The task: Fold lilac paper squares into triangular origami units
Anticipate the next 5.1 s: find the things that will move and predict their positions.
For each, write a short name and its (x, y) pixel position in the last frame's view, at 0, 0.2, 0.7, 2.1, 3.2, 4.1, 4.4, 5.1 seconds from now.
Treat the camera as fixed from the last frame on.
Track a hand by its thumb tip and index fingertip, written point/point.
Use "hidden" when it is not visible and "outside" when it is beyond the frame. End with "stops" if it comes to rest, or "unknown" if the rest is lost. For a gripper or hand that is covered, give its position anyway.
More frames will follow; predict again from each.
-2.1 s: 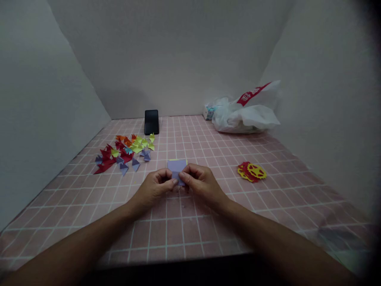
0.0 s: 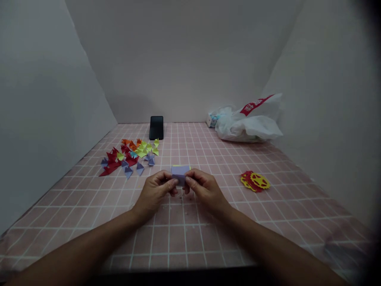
left hand: (178, 181)/(174, 183) (179, 181)/(178, 182) (179, 183)/(176, 189) (173, 174)/(171, 186) (181, 184)/(174, 192) (181, 180)/(181, 185) (181, 184)/(179, 185) (178, 181)/(177, 184)
right hand: (185, 179)/(183, 184) (184, 182)/(184, 187) (184, 183)/(188, 191) (182, 182)/(186, 193) (183, 182)/(187, 191) (186, 174)/(187, 187) (184, 178)/(185, 181) (182, 183)/(185, 180)

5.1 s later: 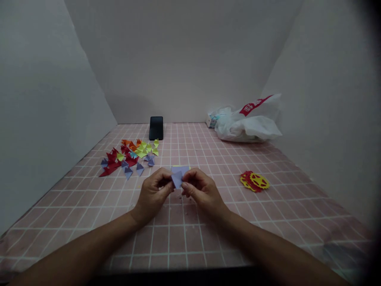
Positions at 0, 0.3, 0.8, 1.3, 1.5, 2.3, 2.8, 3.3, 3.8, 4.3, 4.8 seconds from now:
right hand: (181, 183)/(184, 180) (181, 183)/(183, 177) (181, 185)/(183, 187) (182, 184)/(184, 185) (182, 184)/(184, 186) (183, 182)/(186, 188) (184, 181)/(186, 187) (182, 182)/(186, 187) (183, 182)/(186, 189) (184, 182)/(185, 183) (184, 183)/(183, 186)

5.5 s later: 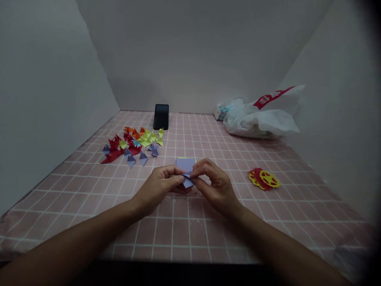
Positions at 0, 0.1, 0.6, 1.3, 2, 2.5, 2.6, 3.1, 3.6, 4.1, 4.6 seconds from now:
lilac origami paper: (188, 180) (188, 180) (187, 179) (188, 180) (187, 180) (187, 180) (187, 180) (188, 179) (187, 180) (184, 172) (187, 173)
left hand: (189, 179)/(190, 177) (189, 178)/(190, 177) (190, 177)/(187, 179) (190, 177)/(187, 179) (190, 176)/(187, 180) (190, 177)/(186, 179) (191, 176)/(186, 180) (190, 177)/(189, 179) (191, 178)/(186, 181) (186, 170)/(184, 172) (189, 175)/(187, 176)
right hand: (195, 177)/(193, 181) (195, 178)/(193, 181) (193, 177)/(192, 181) (191, 175)/(192, 178) (189, 176)/(192, 178) (190, 176)/(191, 178) (190, 174)/(192, 175) (191, 174)/(194, 179) (190, 176)/(194, 181) (188, 179)/(185, 176) (191, 177)/(190, 180)

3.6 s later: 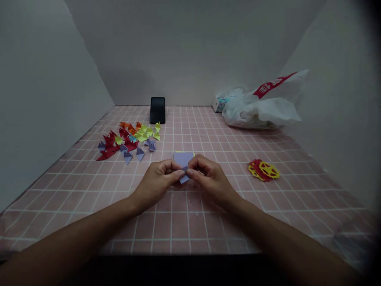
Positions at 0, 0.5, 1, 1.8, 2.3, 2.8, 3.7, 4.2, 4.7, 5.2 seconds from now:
lilac origami paper: (185, 174) (180, 166) (183, 167) (183, 166) (184, 167) (186, 167) (185, 166) (184, 166) (185, 171) (184, 172)
left hand: (188, 172)/(183, 175) (182, 164)/(181, 166) (186, 169)/(184, 170) (185, 168)/(184, 169) (185, 168)/(184, 168) (189, 171)/(187, 168) (185, 167)/(183, 169) (187, 171)/(184, 167) (189, 177)/(189, 172) (188, 175)/(187, 173)
right hand: (187, 169)/(191, 175) (186, 173)/(182, 170) (188, 171)/(187, 173) (188, 173)/(185, 172) (191, 170)/(190, 173) (191, 170)/(193, 175) (190, 169)/(192, 174) (191, 169)/(192, 172) (189, 168)/(190, 175) (187, 169)/(190, 175)

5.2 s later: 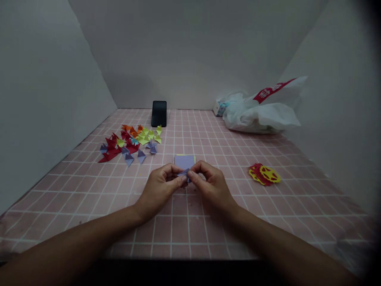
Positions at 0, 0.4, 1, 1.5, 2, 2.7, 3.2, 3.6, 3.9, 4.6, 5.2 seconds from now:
left hand: (189, 178)/(188, 176) (189, 178)/(188, 177) (188, 178)/(190, 175) (187, 175)/(189, 174) (186, 175)/(185, 174) (187, 172)/(184, 177) (187, 173)/(184, 178) (185, 169)/(180, 173) (185, 171)/(180, 175) (187, 172)/(182, 176) (188, 174)/(182, 172)

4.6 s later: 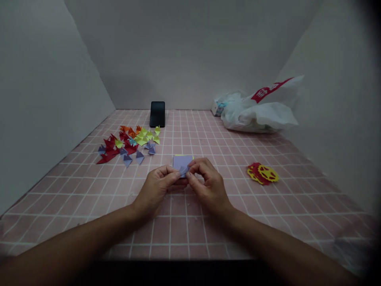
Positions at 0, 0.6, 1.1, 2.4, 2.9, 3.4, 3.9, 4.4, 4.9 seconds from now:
right hand: (190, 173)/(191, 178) (191, 171)/(192, 176) (190, 171)/(193, 177) (189, 173)/(191, 178) (187, 174)/(191, 174) (189, 172)/(192, 177) (187, 173)/(193, 170) (186, 174)/(193, 172) (187, 175)/(193, 174)

